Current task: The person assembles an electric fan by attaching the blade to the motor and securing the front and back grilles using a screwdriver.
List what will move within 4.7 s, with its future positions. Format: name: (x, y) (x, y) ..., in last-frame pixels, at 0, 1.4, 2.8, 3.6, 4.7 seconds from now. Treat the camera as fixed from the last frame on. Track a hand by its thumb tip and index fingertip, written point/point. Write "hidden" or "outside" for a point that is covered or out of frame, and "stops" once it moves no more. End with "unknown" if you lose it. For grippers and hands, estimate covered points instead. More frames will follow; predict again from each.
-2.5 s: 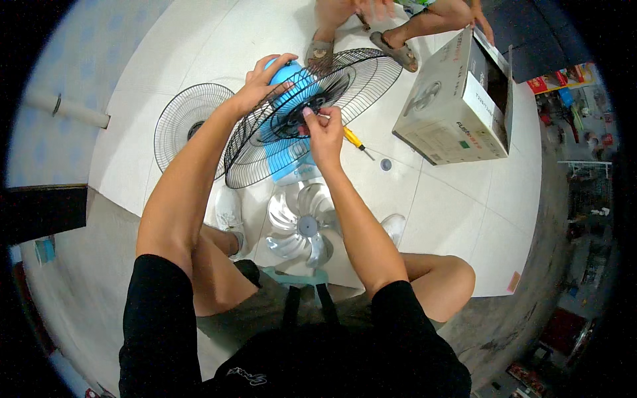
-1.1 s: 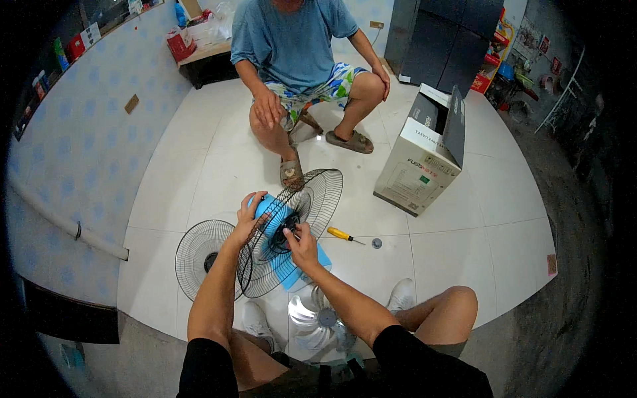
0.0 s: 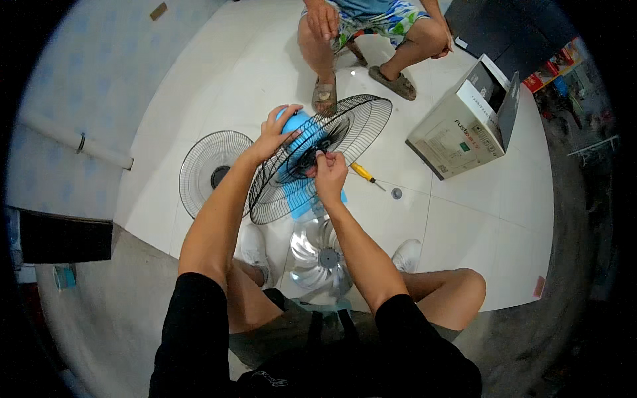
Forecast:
translucent grey fan blade: (328, 258) (328, 258) (327, 259) (327, 256) (376, 275)
left hand: (301, 131)/(300, 107) (307, 136)/(307, 108) (230, 113)/(245, 106) (288, 220)/(284, 226) (333, 286)/(355, 266)
right hand: (319, 149)/(323, 154) (325, 149)/(330, 154) (344, 259)/(346, 253) (344, 267)/(350, 267) (410, 249)/(405, 236)

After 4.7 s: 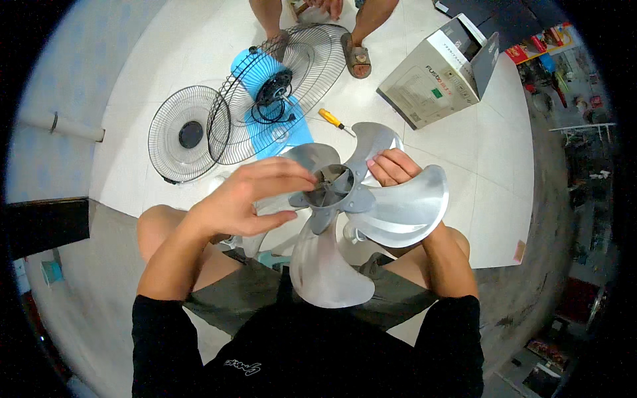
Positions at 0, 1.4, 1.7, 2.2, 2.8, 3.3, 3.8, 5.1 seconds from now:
translucent grey fan blade: (334, 191) (327, 178) (330, 168) (322, 155) (321, 147) (326, 135) (308, 118) (308, 114)
left hand: (290, 212)/(311, 185) (307, 202)/(320, 169) (313, 191)/(320, 156) (306, 175)/(310, 144) (304, 164)/(308, 135) (207, 105)/(204, 82) (236, 104)/(233, 76) (231, 123)/(237, 76)
right hand: (378, 179)/(370, 160) (359, 173)/(361, 149) (341, 191)/(337, 180) (314, 178)/(324, 148) (308, 171)/(323, 132) (318, 149)/(324, 130) (301, 134)/(312, 114) (315, 113)/(309, 115)

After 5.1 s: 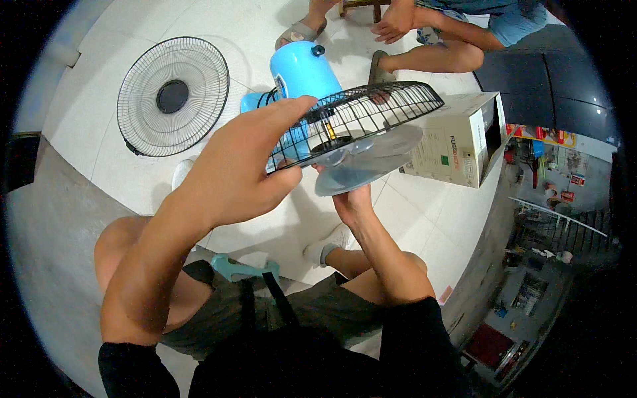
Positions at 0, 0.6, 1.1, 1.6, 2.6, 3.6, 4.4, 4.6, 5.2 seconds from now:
translucent grey fan blade: (341, 155) (341, 154) (337, 152) (338, 151) (337, 146) (338, 148) (330, 135) (329, 138) (325, 133)
right hand: (346, 153)/(335, 149) (361, 144)/(321, 149) (351, 148)/(338, 145) (322, 159)/(339, 144) (318, 153)/(337, 138) (322, 152)/(333, 140) (348, 131)/(316, 136) (355, 129)/(312, 139) (350, 125)/(306, 141)

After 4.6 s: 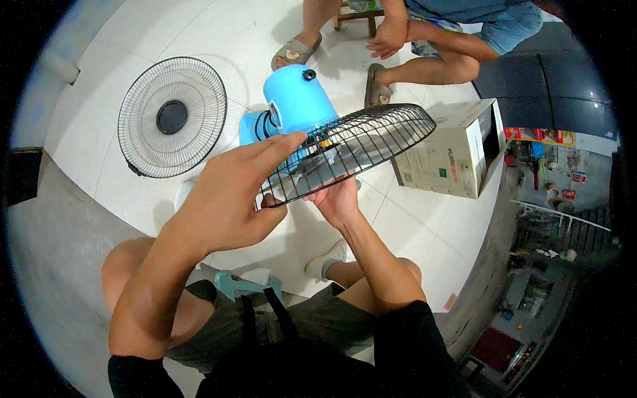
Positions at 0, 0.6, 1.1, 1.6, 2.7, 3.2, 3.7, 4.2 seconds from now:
left hand: (265, 200)/(301, 132) (261, 198)/(297, 129) (268, 199)/(298, 131) (295, 279)/(318, 255) (285, 189)/(301, 167) (292, 172)/(302, 154) (312, 206)/(320, 168) (306, 188)/(317, 166)
right hand: (351, 151)/(309, 163) (346, 147)/(303, 164) (340, 156)/(317, 157) (337, 157)/(315, 161) (347, 149)/(316, 164) (346, 156)/(318, 170) (331, 165)/(325, 171) (330, 166)/(325, 172)

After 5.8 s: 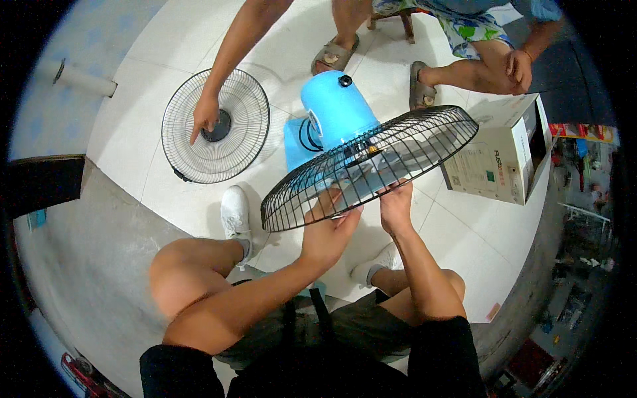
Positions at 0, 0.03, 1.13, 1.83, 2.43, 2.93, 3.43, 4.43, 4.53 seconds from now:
translucent grey fan blade: (370, 169) (369, 169) (364, 169) (370, 174) (356, 159) stops
blue fan body with black rear grille: (353, 137) (353, 137) (353, 137) (353, 143) (340, 144) (271, 180) (292, 164) (324, 138) (355, 155)
left hand: (359, 206)/(351, 193) (360, 203)/(353, 193) (326, 71)/(320, 58) (348, 93)/(334, 70) (342, 80)/(328, 64) (352, 197)/(342, 176) (350, 221)/(338, 206) (366, 214)/(359, 202) (340, 171)/(335, 153)
right hand: (375, 177)/(369, 180) (375, 177)/(369, 179) (373, 174)/(370, 164) (381, 186)/(380, 173) (368, 185)/(367, 184) (350, 228)/(351, 225) (309, 236)/(312, 232) (299, 248)/(304, 246) (301, 248)/(306, 248)

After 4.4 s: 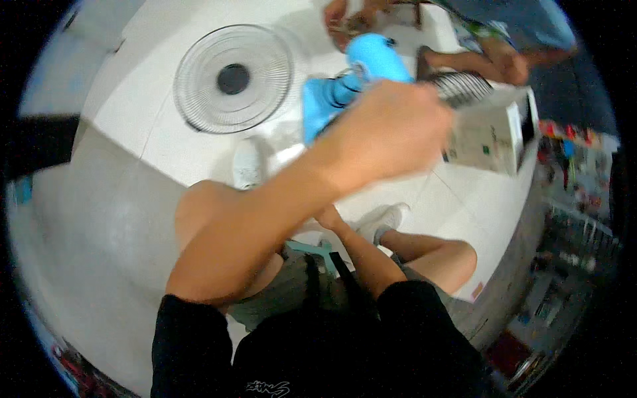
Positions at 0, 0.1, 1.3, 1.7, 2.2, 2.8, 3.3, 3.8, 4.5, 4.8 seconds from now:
blue fan body with black rear grille: (383, 78) (416, 88) (411, 94) (402, 92) (401, 91) (390, 86) (385, 83) stops
small grey blade cap nut: (400, 158) (400, 158) (422, 154) (405, 165) (437, 146) (432, 137) (425, 133) (430, 136) (434, 138) (439, 139)
left hand: (429, 127)/(419, 121) (417, 90)/(408, 81) (399, 31)/(382, 28) (392, 28)/(378, 34) (403, 50)/(390, 47) (393, 51)/(389, 60) (395, 52)/(388, 62) (391, 50)/(383, 62) stops
right hand: (308, 209)/(311, 208) (309, 209)/(313, 209) (395, 163)/(403, 149) (388, 169)/(392, 164) (388, 136)/(399, 129) (388, 124)/(400, 116) (391, 121)/(399, 116) (397, 123)/(401, 117) (399, 132)/(401, 122) (398, 134)/(404, 122)

